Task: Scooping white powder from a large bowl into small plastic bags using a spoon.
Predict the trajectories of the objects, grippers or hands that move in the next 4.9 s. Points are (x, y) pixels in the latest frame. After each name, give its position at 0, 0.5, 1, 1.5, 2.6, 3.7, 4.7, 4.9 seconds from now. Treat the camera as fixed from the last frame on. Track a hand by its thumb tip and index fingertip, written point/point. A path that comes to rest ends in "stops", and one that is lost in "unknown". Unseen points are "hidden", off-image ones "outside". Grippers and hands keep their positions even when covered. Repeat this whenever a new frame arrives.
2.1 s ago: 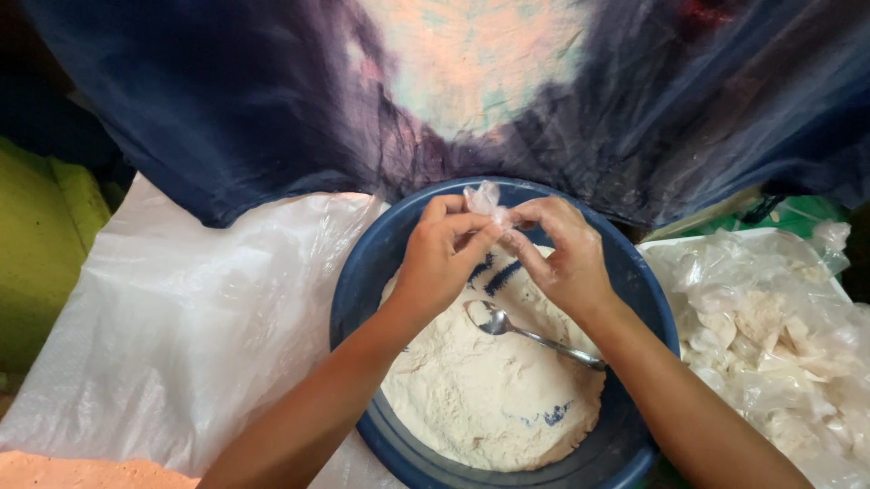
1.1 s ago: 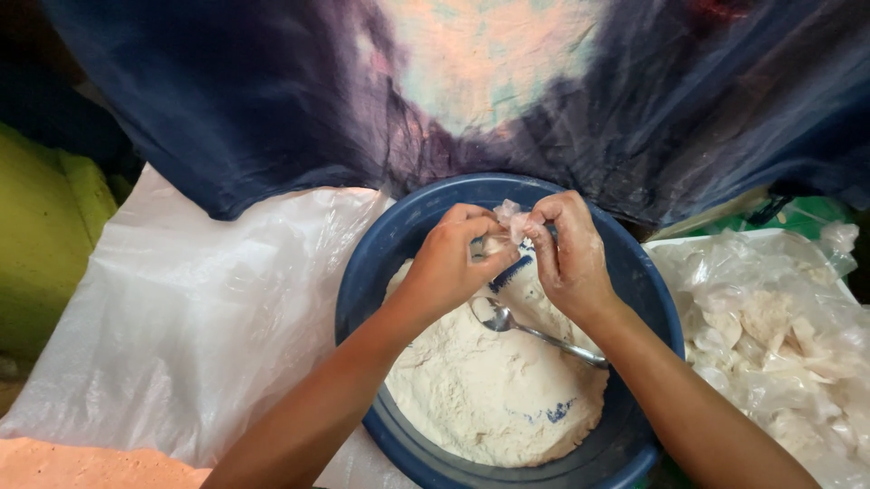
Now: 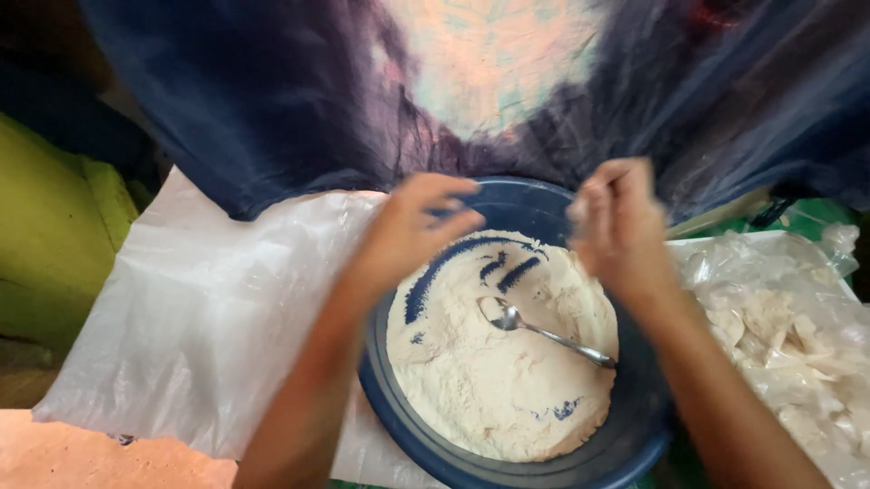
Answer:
metal spoon: (544, 333) (544, 333) (544, 333) (544, 333) (544, 333) (540, 273) (527, 258) (518, 248)
small clear plastic bag: (582, 224) (738, 277) hidden hidden hidden hidden hidden hidden
small clear plastic bag: hidden (288, 272) (341, 127) (407, 186) (417, 199) (399, 213) (417, 241) (416, 241)
left hand: (477, 220)/(474, 185) (300, 279)/(294, 270) (346, 143)/(337, 147) (356, 159)/(264, 149) (417, 223)/(432, 216) (435, 241)/(438, 224) (471, 251)/(484, 237) (469, 246)/(485, 231)
right hand: (596, 183)/(596, 187) (735, 282)/(760, 246) (514, 283)/(512, 212) (496, 234)/(502, 230) (518, 273)/(531, 265) (593, 280)/(579, 268) (550, 261)/(575, 256) (559, 241)/(553, 255)

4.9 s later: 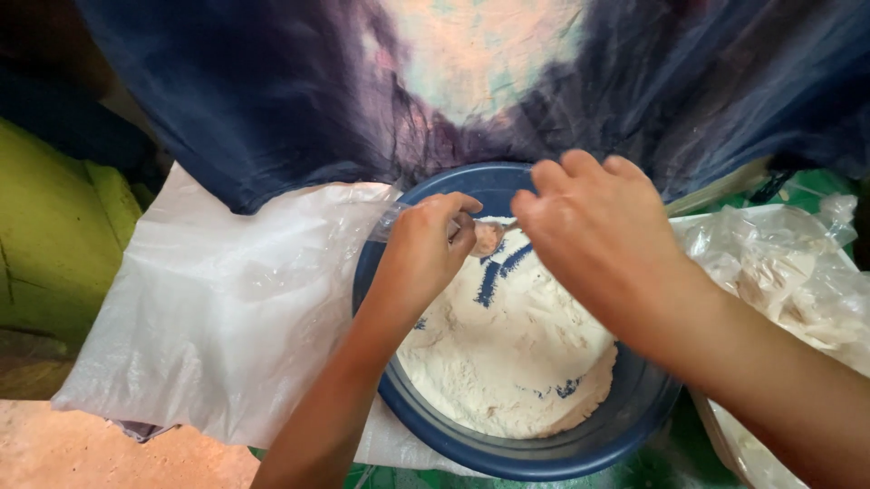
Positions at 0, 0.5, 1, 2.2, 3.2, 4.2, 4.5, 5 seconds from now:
metal spoon: (514, 225) (524, 200) (571, 235) (604, 204) (588, 243) (545, 286) stops
small clear plastic bag: (415, 224) (453, 221) (426, 177) (475, 195) (449, 148) (507, 179) (509, 182) (490, 232)
left hand: (466, 226)/(481, 211) (448, 212)/(464, 191) (409, 161)/(404, 138) (464, 180)/(477, 159) (428, 102)/(425, 62) (528, 175)/(517, 117) (517, 214)/(522, 229) (498, 249)/(492, 231)
right hand: (553, 215)/(548, 229) (603, 225)/(583, 204) (593, 234)/(607, 228) (668, 204)/(656, 191) (628, 247)/(636, 234) (521, 131)/(523, 114) (541, 186)/(535, 128) (510, 232)/(523, 231)

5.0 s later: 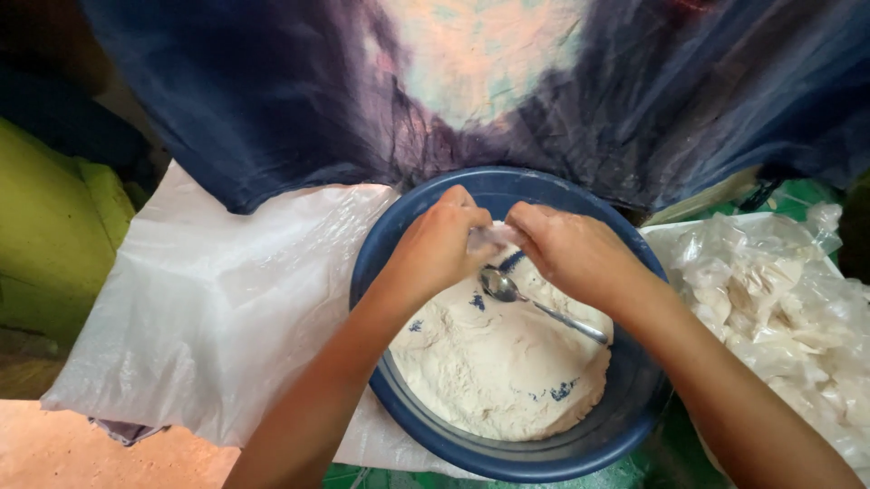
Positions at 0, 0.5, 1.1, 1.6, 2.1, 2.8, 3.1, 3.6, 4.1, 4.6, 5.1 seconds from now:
small clear plastic bag: (489, 238) (514, 241) (498, 210) (505, 199) (496, 217) (519, 227) (741, 207) hidden hidden hidden hidden
small clear plastic bag: hidden hidden hidden hidden hidden hidden hidden hidden hidden (310, 217) (306, 162)
left hand: (497, 255)/(490, 237) (500, 213)/(511, 215) (492, 201)/(500, 188) (506, 211)/(505, 211) (488, 201)/(498, 210) (525, 250)/(506, 219) (502, 274)/(500, 248) (497, 306)/(497, 280) (502, 300)/(505, 275) (327, 224)/(318, 212) (300, 175)/(293, 180)
right hand: (509, 238)/(521, 237) (512, 237)/(498, 231) (483, 227)/(503, 214) (518, 205)/(529, 202) (502, 218)/(502, 212) (536, 201)/(539, 202) (759, 162)/(778, 154) (759, 342)/(778, 298) (747, 341)/(762, 283) (634, 287)/(634, 226) (491, 269)/(496, 245)

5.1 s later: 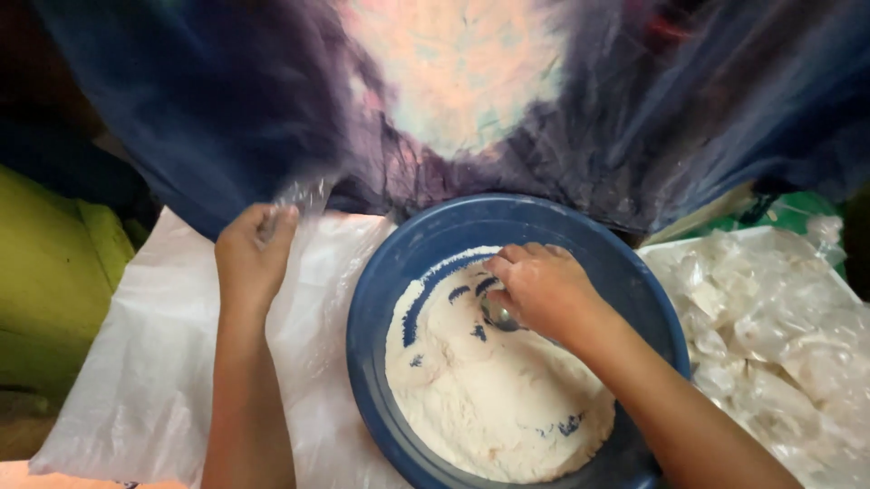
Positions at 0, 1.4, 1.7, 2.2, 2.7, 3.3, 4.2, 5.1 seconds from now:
metal spoon: (511, 319) (511, 319) (511, 319) (538, 329) (558, 312) (565, 296) (549, 279) (563, 289)
small clear plastic bag: (299, 200) (421, 214) (420, 214) (420, 215) (418, 215) (409, 221) (421, 257) (426, 258)
left hand: (293, 213)/(287, 218) (475, 254)/(475, 242) (469, 248)/(473, 238) (477, 244)/(476, 237) (475, 241)/(473, 236) (467, 250)/(467, 239) (495, 254)/(497, 253) (511, 260)/(511, 267)
right hand: (490, 297)/(494, 272) (495, 246)/(502, 242) (518, 243)/(523, 234) (556, 348)/(543, 329) (607, 358)/(594, 345) (609, 329)/(584, 290) (580, 296)/(565, 276) (596, 301)/(590, 290)

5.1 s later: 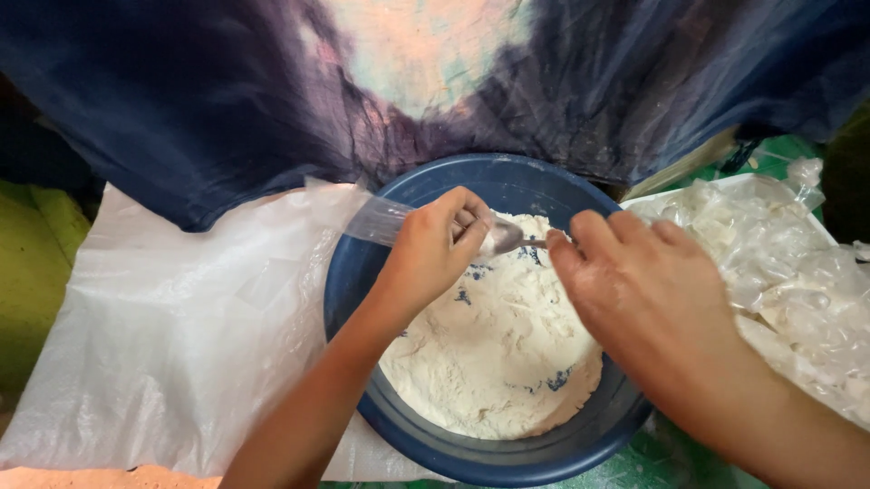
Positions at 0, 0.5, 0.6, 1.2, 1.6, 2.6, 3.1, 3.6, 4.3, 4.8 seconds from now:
metal spoon: (536, 243) (588, 233) (583, 229) (557, 246) (549, 251) (505, 297) (544, 241) (599, 201) (541, 203) (565, 236)
small clear plastic bag: (397, 223) (501, 240) (499, 236) (487, 217) (492, 220) (491, 221) (491, 217) (487, 213) (481, 216) (434, 194)
left hand: (486, 220)/(487, 228) (518, 211)/(516, 214) (509, 210)/(508, 214) (474, 186)/(473, 191) (477, 194)/(479, 190) (477, 194)/(477, 191) (475, 195)/(475, 191) (473, 185)/(471, 180) (471, 183)/(473, 183) (419, 130)/(416, 122)
right hand: (574, 257)/(567, 246) (645, 276)/(609, 223) (650, 269)/(606, 219) (648, 276)/(614, 254) (582, 276)/(573, 270) (533, 316)/(514, 302) (575, 270)/(561, 254) (688, 241)/(628, 196) (609, 249)/(566, 209) (618, 270)/(586, 239)

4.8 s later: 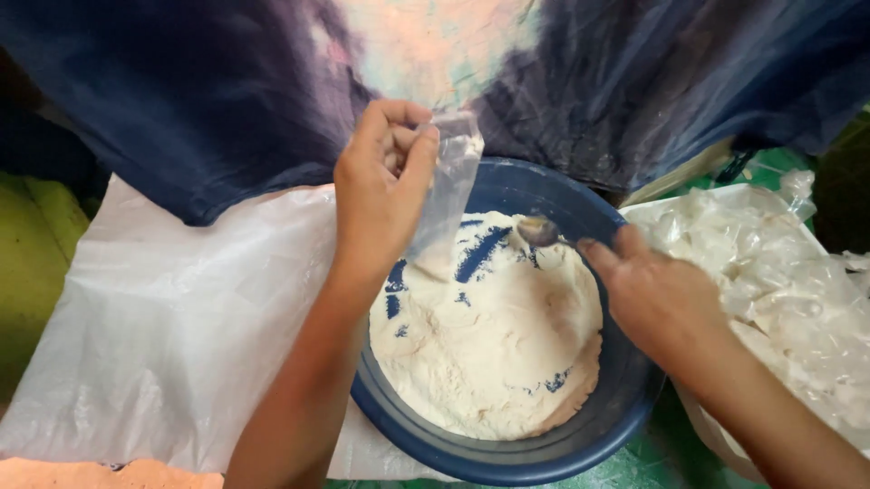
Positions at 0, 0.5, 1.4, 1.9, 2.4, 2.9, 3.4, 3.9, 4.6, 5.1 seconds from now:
metal spoon: (568, 242) (550, 275) (571, 306) (571, 306) (571, 306) (571, 306) hidden hidden hidden hidden
small clear plastic bag: (444, 197) (470, 204) (495, 176) (481, 223) (508, 235) (491, 229) (490, 204) (507, 203) (510, 208) (507, 201)
left hand: (431, 133)/(429, 125) (477, 155)/(475, 146) (493, 224)/(497, 238) (470, 229)/(463, 225) (485, 196)/(500, 195) (480, 213)/(489, 198) (471, 203)/(483, 189) (489, 203)/(497, 184) (495, 202)/(505, 185) (497, 207)/(506, 187)
right hand: (620, 277)/(588, 245) (554, 296)/(546, 261) (498, 215)/(472, 182) (510, 227)/(515, 224) (495, 249)/(484, 241) (497, 213)/(501, 204) (499, 208)/(521, 187) (489, 218)/(505, 215) (492, 222)/(507, 214) (502, 220)/(510, 217)

